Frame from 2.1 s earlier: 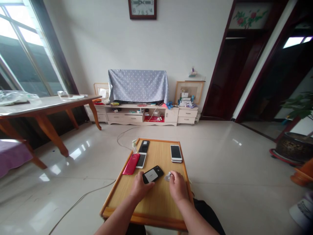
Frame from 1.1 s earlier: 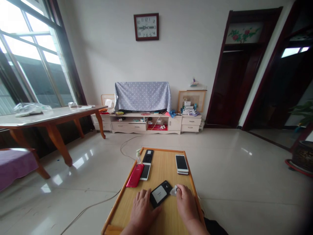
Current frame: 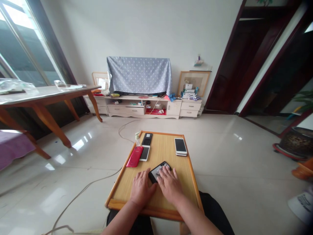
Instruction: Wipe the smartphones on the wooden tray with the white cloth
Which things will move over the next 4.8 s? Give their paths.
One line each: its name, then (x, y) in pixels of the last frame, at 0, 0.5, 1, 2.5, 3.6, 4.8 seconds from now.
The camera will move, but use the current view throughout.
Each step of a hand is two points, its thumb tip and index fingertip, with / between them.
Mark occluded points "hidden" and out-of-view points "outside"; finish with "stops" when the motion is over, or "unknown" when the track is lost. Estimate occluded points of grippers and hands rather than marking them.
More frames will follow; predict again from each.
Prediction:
white cloth: (161, 170) (160, 171) (155, 173) (153, 175) (163, 168) (165, 170)
right hand: (159, 179)/(157, 171) (156, 180)/(155, 171) (153, 180)/(152, 172) (153, 182)/(152, 174) (159, 177)/(159, 169) (160, 180)/(161, 171)

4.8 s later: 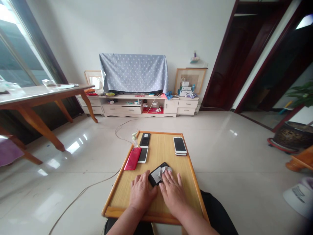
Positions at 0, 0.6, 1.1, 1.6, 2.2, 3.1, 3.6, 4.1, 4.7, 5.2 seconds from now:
white cloth: (165, 172) (156, 179) (156, 175) (162, 166) (152, 171) (153, 173) (168, 164) (168, 169) (166, 170) (161, 171)
right hand: (161, 184)/(161, 174) (157, 189)/(155, 180) (156, 184)/(154, 177) (159, 174)/(158, 168) (148, 180)/(147, 174) (152, 182)/(149, 177) (163, 172)/(165, 164) (164, 180)/(163, 171) (161, 182)/(160, 175) (156, 181)/(155, 174)

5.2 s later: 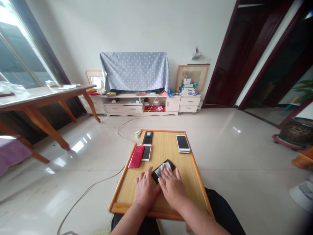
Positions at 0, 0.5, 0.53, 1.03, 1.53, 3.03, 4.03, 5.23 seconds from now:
white cloth: (165, 168) (164, 160) (165, 159) (173, 168) (173, 168) (169, 161) (170, 169) (170, 171)
right hand: (161, 178)/(160, 172) (160, 167)/(160, 161) (161, 166)/(162, 160) (176, 174)/(172, 170) (177, 166)/(175, 167) (167, 165)/(167, 159) (169, 175)/(167, 168) (169, 181)/(167, 172)

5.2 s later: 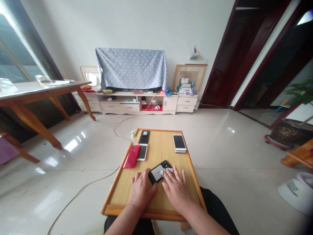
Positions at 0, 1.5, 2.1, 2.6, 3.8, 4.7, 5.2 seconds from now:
white cloth: (166, 172) (167, 167) (171, 168) (169, 172) (152, 176) (164, 165) (173, 165)
right hand: (164, 182)/(163, 172) (163, 178)/(164, 166) (168, 178)/(168, 167) (164, 187)/(165, 174) (150, 181)/(147, 176) (163, 169)/(160, 165) (178, 162)/(176, 161)

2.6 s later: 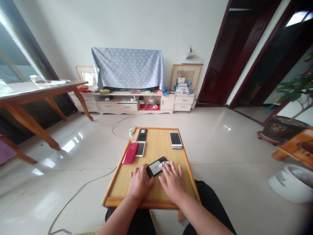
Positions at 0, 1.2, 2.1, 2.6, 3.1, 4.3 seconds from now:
white cloth: (165, 164) (148, 168) (160, 158) (169, 158) (161, 161) (161, 165)
left hand: (151, 178)/(148, 166) (146, 176)/(143, 163) (148, 178)/(145, 163) (149, 177)/(146, 163) (149, 177)/(146, 164) (150, 178)/(148, 167)
right hand: (160, 177)/(161, 166) (147, 173)/(145, 169) (159, 162)/(157, 159) (172, 155)/(171, 155) (163, 163)/(161, 163) (165, 170)/(161, 165)

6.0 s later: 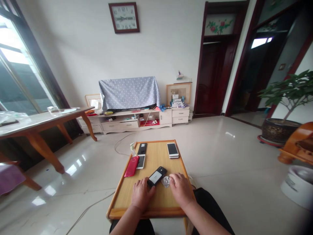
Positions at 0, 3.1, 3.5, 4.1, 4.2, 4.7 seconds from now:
black smartphone: (156, 176) (170, 145) (170, 144) (173, 143) stops
left hand: (152, 187)/(150, 180) (158, 157)/(158, 156) unknown
right hand: (173, 179)/(169, 178) (174, 147)/(176, 148) (174, 146)/(175, 146) (176, 147)/(176, 147) (177, 146)/(177, 151) (179, 146)/(179, 153)

